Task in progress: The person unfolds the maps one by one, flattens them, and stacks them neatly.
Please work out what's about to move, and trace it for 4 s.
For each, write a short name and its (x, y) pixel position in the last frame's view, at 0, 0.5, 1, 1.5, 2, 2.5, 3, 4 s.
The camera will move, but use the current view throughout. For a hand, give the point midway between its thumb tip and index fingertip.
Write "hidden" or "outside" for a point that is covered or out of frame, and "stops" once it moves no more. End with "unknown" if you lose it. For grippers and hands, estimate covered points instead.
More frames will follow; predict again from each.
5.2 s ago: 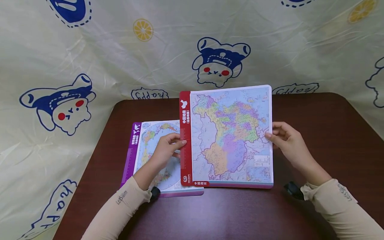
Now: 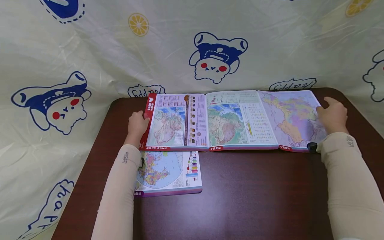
left hand: (155, 116) (176, 125) (187, 142) stops
right hand: (324, 100) (276, 106) (237, 134) (234, 142) stops

